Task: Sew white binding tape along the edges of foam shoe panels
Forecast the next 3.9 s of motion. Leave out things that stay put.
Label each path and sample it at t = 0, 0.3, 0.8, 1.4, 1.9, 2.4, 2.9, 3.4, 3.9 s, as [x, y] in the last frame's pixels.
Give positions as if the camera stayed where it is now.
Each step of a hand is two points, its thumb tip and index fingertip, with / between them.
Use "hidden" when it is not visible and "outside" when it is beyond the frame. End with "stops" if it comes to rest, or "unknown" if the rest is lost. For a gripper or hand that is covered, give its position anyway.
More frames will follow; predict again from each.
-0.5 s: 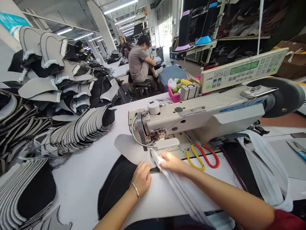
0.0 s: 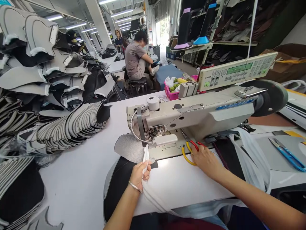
grey and black foam shoe panel: [124, 167] [124, 167] [124, 167] [124, 167] [125, 172] [123, 167] [121, 163] [122, 165] [123, 159]
red and yellow scissors: [191, 149] [198, 155] [164, 158] [190, 162] [192, 147] [198, 150] stops
white binding tape: [153, 197] [153, 195] [152, 196] [172, 194] [210, 175] [195, 157] stops
left hand: [150, 160]/[151, 163] [148, 160]/[149, 163] [144, 159]/[146, 161] [172, 168]/[173, 173] [159, 169]/[160, 165] [144, 161]/[149, 156] [146, 157]/[147, 155] [146, 166]/[154, 158] [148, 159]/[153, 158]
right hand: [196, 152]/[193, 145] [192, 156]/[186, 149] [168, 167]/[163, 170] [185, 160]/[180, 153] [194, 155]/[188, 152] [152, 152]/[150, 152] [148, 158]/[150, 158] [158, 158]/[153, 157] [158, 156]/[150, 156]

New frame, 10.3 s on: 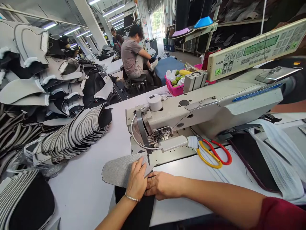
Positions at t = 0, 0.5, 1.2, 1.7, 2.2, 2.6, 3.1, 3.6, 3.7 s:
black foam shoe panel: [136, 210] [140, 206] [153, 190] [155, 189] [150, 183] [150, 183] [143, 182] [121, 163] [121, 162]
grey foam shoe panel: [122, 170] [124, 168] [133, 162] [134, 165] [131, 156] [130, 152] [134, 160] [124, 128] [124, 127]
left hand: [143, 173]/[147, 165] [145, 173]/[150, 163] [154, 162]/[158, 155] [155, 161]/[158, 155] [151, 155]/[155, 155] [147, 156]/[157, 154] [156, 158]/[159, 156] [153, 152]/[155, 154] [153, 153]/[155, 155]
right hand: [154, 197]/[145, 198] [153, 194]/[152, 192] [163, 180]/[162, 181] [164, 180]/[166, 180] [161, 176]/[154, 174] [159, 170]/[152, 168] [159, 179]/[155, 180] [147, 180]/[145, 174] [146, 182]/[145, 175]

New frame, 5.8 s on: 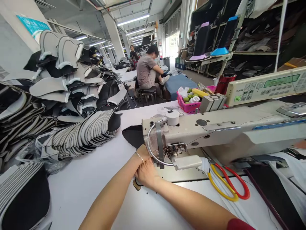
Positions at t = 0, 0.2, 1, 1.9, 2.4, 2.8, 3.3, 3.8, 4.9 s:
white binding tape: [220, 185] [220, 185] [231, 217] [178, 217] [179, 215] [180, 222] [181, 219] [180, 213] [203, 217]
black foam shoe panel: [135, 137] [133, 138] [106, 216] [97, 213] [126, 222] [132, 219] [134, 216] [147, 211] [131, 200]
grey foam shoe panel: hidden hidden [126, 173] [125, 165] [127, 173] [130, 174] [132, 176] [137, 173] [149, 166]
right hand: [135, 169]/[137, 159] [135, 172]/[136, 161] [225, 206]/[224, 210] [161, 175]/[158, 176] [161, 178]/[158, 174] [161, 181]/[158, 175] [161, 176]/[159, 175] [163, 168]/[161, 168] [180, 179]/[177, 178]

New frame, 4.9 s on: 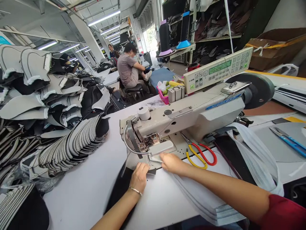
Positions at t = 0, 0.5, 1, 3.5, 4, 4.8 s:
red and yellow scissors: [198, 152] [198, 152] [201, 165] [201, 153] stops
white binding tape: [186, 188] [164, 205] [155, 204] [192, 154] stops
black foam shoe panel: [120, 192] [120, 195] [120, 195] [125, 174] [124, 199] [120, 194]
grey foam shoe panel: [134, 160] [129, 160] [129, 160] [134, 160] [132, 162] [128, 157]
left hand: [145, 171]/[153, 171] [153, 167]/[153, 168] [148, 168]/[150, 170] unknown
right hand: [165, 164]/[163, 164] [181, 170]/[182, 174] [194, 168]/[185, 160] [153, 164]/[152, 163] [155, 168]/[154, 167] [158, 164]/[154, 163]

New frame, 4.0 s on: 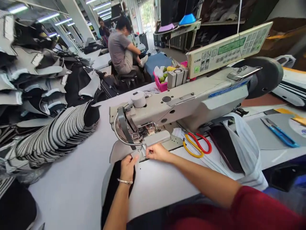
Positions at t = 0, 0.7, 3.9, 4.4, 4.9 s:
black foam shoe panel: [115, 188] [110, 184] outside hidden hidden
grey foam shoe panel: [123, 151] [119, 147] hidden hidden hidden
left hand: [138, 154]/[138, 150] [139, 160]/[147, 155] unknown

